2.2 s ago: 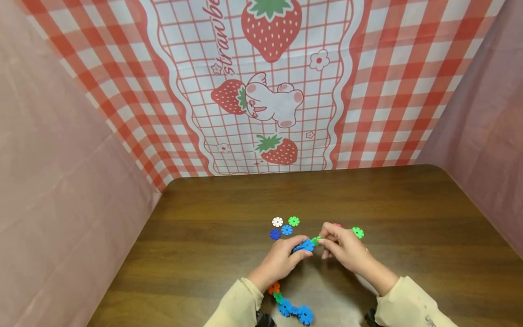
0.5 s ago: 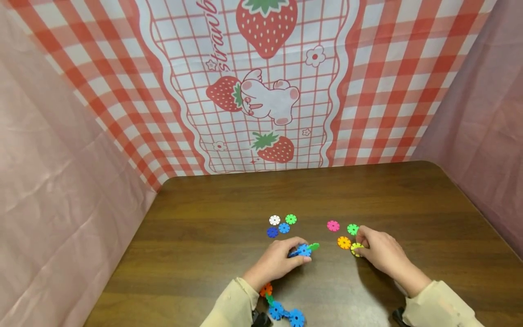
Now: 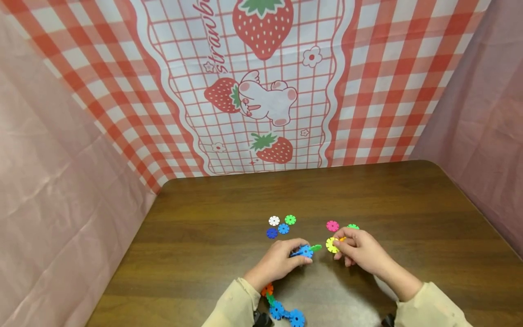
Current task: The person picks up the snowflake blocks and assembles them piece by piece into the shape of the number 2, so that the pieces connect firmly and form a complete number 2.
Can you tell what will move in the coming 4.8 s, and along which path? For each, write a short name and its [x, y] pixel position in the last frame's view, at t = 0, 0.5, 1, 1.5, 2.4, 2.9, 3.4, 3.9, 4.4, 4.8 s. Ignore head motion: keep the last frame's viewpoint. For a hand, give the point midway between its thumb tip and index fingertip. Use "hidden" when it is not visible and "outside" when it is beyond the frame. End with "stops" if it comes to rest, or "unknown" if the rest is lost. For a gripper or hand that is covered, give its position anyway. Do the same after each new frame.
multicolored snowflake block chain: [267, 289] [268, 289] [268, 289] [272, 299] [271, 233] [265, 223] [259, 219] [266, 216] [274, 215] [275, 216]
yellow snowflake block: [333, 244] [327, 245] [323, 247] [322, 243] [316, 252] [306, 246] [297, 239] [301, 237] stops
orange snowflake block: [342, 240] [342, 240] [342, 240] [342, 240] [342, 240] [344, 240] [344, 242] [321, 237] [309, 233] [309, 238]
left hand: [316, 253] [317, 255] [317, 256] [313, 251] [316, 247] [305, 240] [297, 234] [301, 233] [306, 238] [305, 242]
right hand: [336, 242] [331, 243] [328, 245] [328, 242] [323, 255] [338, 242] [345, 242] [326, 233] [312, 228] [310, 231]

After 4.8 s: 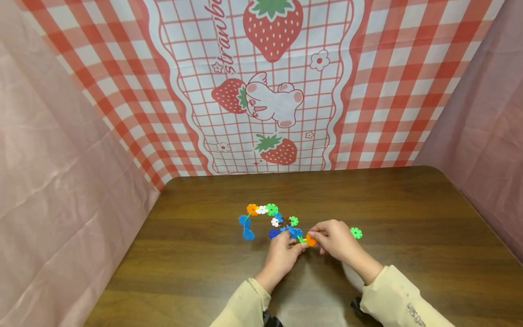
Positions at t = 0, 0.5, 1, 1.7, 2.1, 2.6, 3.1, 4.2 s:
yellow snowflake block: [304, 242] [304, 243] [304, 246] [305, 245] [306, 245] [307, 247] [308, 248] [310, 252]
green snowflake block: [356, 233] [356, 233] [356, 233] [355, 232] [352, 234] [318, 232] [314, 233] [312, 237]
right hand: [313, 233] [312, 236] [311, 238] [355, 230] [354, 232] [324, 229] [319, 230] [315, 232]

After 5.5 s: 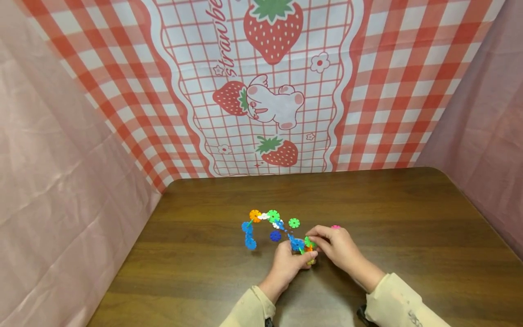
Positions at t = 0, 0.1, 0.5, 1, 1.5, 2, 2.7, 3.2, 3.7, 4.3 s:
multicolored snowflake block chain: [280, 224] [280, 224] [274, 223] [275, 223] [276, 226] [281, 226] [285, 227] [286, 226] [283, 225] [255, 219]
orange snowflake block: [310, 249] [309, 250] [304, 246] [305, 245] [305, 245] [306, 246] [308, 249] [308, 250] [306, 250] [279, 238]
green snowflake block: [309, 242] [309, 242] [304, 238] [306, 237] [306, 236] [307, 239] [309, 242] [309, 243] [306, 242] [280, 231]
pink snowflake block: [336, 228] [336, 228] [336, 229] [338, 233] [324, 231] [315, 231] [314, 235] [314, 234] [310, 235] [282, 222]
left hand: [319, 249] [319, 247] [313, 243] [314, 242] [314, 242] [315, 244] [317, 246] [317, 249] [314, 247] [289, 235]
right hand: [312, 237] [313, 235] [335, 224] [339, 232] [326, 226] [316, 226] [314, 229] [315, 234] [313, 233] [303, 234]

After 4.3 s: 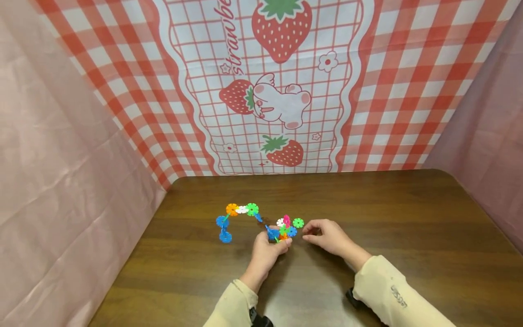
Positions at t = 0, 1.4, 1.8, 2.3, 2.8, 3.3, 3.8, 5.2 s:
multicolored snowflake block chain: [259, 218] [251, 220] [261, 222] [271, 222] [274, 224] [268, 220] [270, 219] [252, 220]
yellow snowflake block: hidden hidden hidden hidden hidden [289, 260] [288, 259] [271, 259]
orange snowflake block: [283, 238] [276, 239] [284, 243] [296, 248] hidden hidden hidden [275, 255]
green snowflake block: [284, 231] [277, 232] [286, 236] [297, 241] [298, 245] [292, 242] [293, 242] [275, 240]
pink snowflake block: [286, 222] [278, 222] [288, 227] [300, 232] [301, 236] [298, 234] [299, 236] [279, 233]
dark blue snowflake block: hidden [299, 243] [304, 237] [306, 222] [305, 225] [302, 225] [300, 228] [282, 225]
left hand: [293, 235] [285, 236] [294, 241] [305, 246] [307, 247] [303, 239] [304, 239] [285, 236]
right hand: [307, 235] [302, 243] [309, 233] [311, 219] [308, 221] [306, 220] [304, 223] [293, 224]

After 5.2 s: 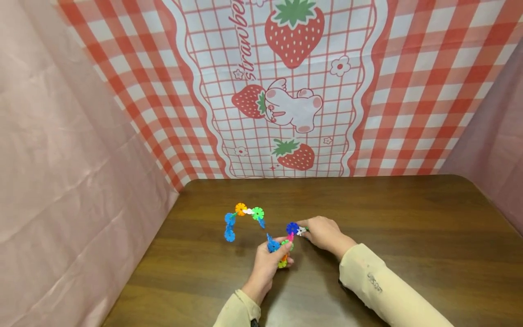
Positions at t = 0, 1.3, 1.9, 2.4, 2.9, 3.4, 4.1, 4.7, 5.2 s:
multicolored snowflake block chain: [262, 223] [280, 225] [287, 228] [289, 232] [290, 231] [291, 230] [279, 223] stops
yellow snowflake block: [282, 263] [296, 265] hidden hidden hidden hidden hidden hidden hidden
orange snowflake block: [285, 259] [298, 261] hidden hidden hidden hidden hidden hidden hidden
green snowflake block: [286, 243] [300, 247] [303, 248] [303, 248] [302, 249] [303, 248] [294, 242] stops
pink snowflake block: [290, 237] [307, 241] [309, 243] [309, 246] [309, 246] [310, 245] [301, 238] stops
dark blue snowflake block: [293, 229] [310, 233] [313, 236] [314, 239] [313, 239] [314, 237] [304, 231] [305, 233] [308, 234]
white snowflake block: [301, 231] [320, 223] [319, 227] [320, 231] [319, 231] [320, 231] [309, 223] [310, 225] [313, 226]
light blue snowflake block: [317, 240] [317, 240] [317, 240] [317, 240] [317, 240] [317, 240] [326, 243] [329, 247] [329, 231]
left hand: [296, 240] [312, 245] [313, 247] [312, 248] [312, 249] [313, 248] [305, 243] stops
right hand: [304, 228] [326, 222] [322, 226] [323, 231] [322, 232] [323, 231] [325, 242] [332, 242] [335, 227]

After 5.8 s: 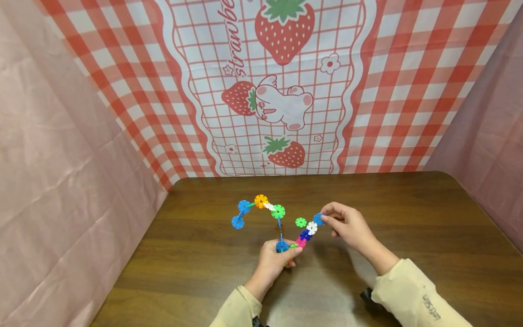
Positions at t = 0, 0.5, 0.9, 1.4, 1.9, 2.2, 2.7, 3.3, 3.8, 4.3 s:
multicolored snowflake block chain: [279, 224] [279, 225] [278, 224] [257, 219] [252, 219] [258, 219] [269, 223] [282, 227] stops
green snowflake block: [294, 245] [294, 246] [291, 244] [274, 238] [269, 237] [274, 238] [283, 242] [291, 247] stops
pink snowflake block: [302, 242] [300, 242] [299, 241] [280, 232] [275, 231] [281, 233] [291, 239] [298, 243] [297, 247] [299, 247]
dark blue snowflake block: [306, 234] [306, 236] [304, 234] [284, 225] [278, 224] [285, 225] [295, 231] [304, 238] [303, 242] [305, 242]
white snowflake block: [311, 228] [313, 230] [309, 228] [288, 217] [283, 216] [290, 218] [301, 224] [311, 231] [311, 237] [311, 236]
light blue snowflake block: [319, 219] [318, 221] [313, 221] [293, 209] [287, 208] [294, 210] [306, 217] [318, 225] [318, 230] [318, 229]
green snowflake block: [301, 222] [301, 222] [301, 222] [301, 222] [305, 226] [316, 233] [324, 222] stops
left hand: [305, 247] [304, 246] [302, 245] [284, 237] [280, 236] [285, 237] [294, 242] [302, 247] [301, 251] [303, 251]
right hand: [325, 215] [322, 216] [319, 215] [315, 223] [307, 226] [318, 230] [331, 219] [332, 215] [330, 221] [331, 221]

